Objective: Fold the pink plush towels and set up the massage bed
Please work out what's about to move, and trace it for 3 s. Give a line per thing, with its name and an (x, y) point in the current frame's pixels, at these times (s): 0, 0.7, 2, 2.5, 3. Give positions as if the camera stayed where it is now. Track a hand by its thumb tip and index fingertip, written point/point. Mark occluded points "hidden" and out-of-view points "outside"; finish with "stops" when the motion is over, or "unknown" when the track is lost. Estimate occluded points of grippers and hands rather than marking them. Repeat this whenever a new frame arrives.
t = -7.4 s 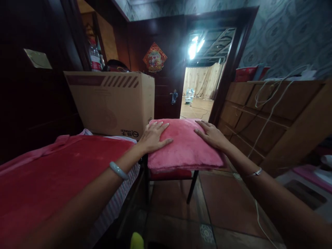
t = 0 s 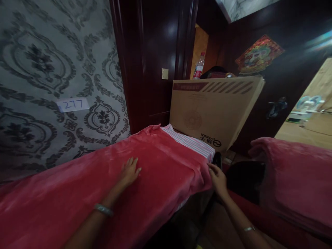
large pink-red plush towel: (112, 190) hidden (132, 172) (130, 171) (136, 168)
left hand: (138, 168)/(137, 160) (143, 172)/(141, 164) (139, 169)/(140, 172) (138, 170)/(141, 175) (140, 167)/(142, 172)

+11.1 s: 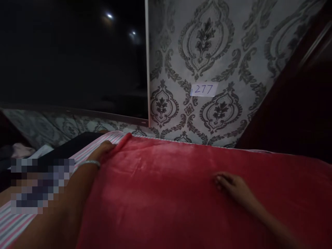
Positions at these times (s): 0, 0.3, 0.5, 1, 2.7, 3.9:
large pink-red plush towel: hidden (194, 186) (192, 183) (192, 182) (201, 184) hidden
right hand: (216, 176)/(212, 177) (207, 151)/(202, 145) (200, 148)/(199, 141) (201, 145)/(200, 143) (311, 182)/(302, 173) unknown

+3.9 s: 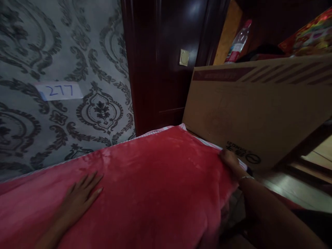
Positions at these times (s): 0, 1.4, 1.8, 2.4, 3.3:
large pink-red plush towel: hidden (113, 201) (95, 233) (99, 217) (135, 178)

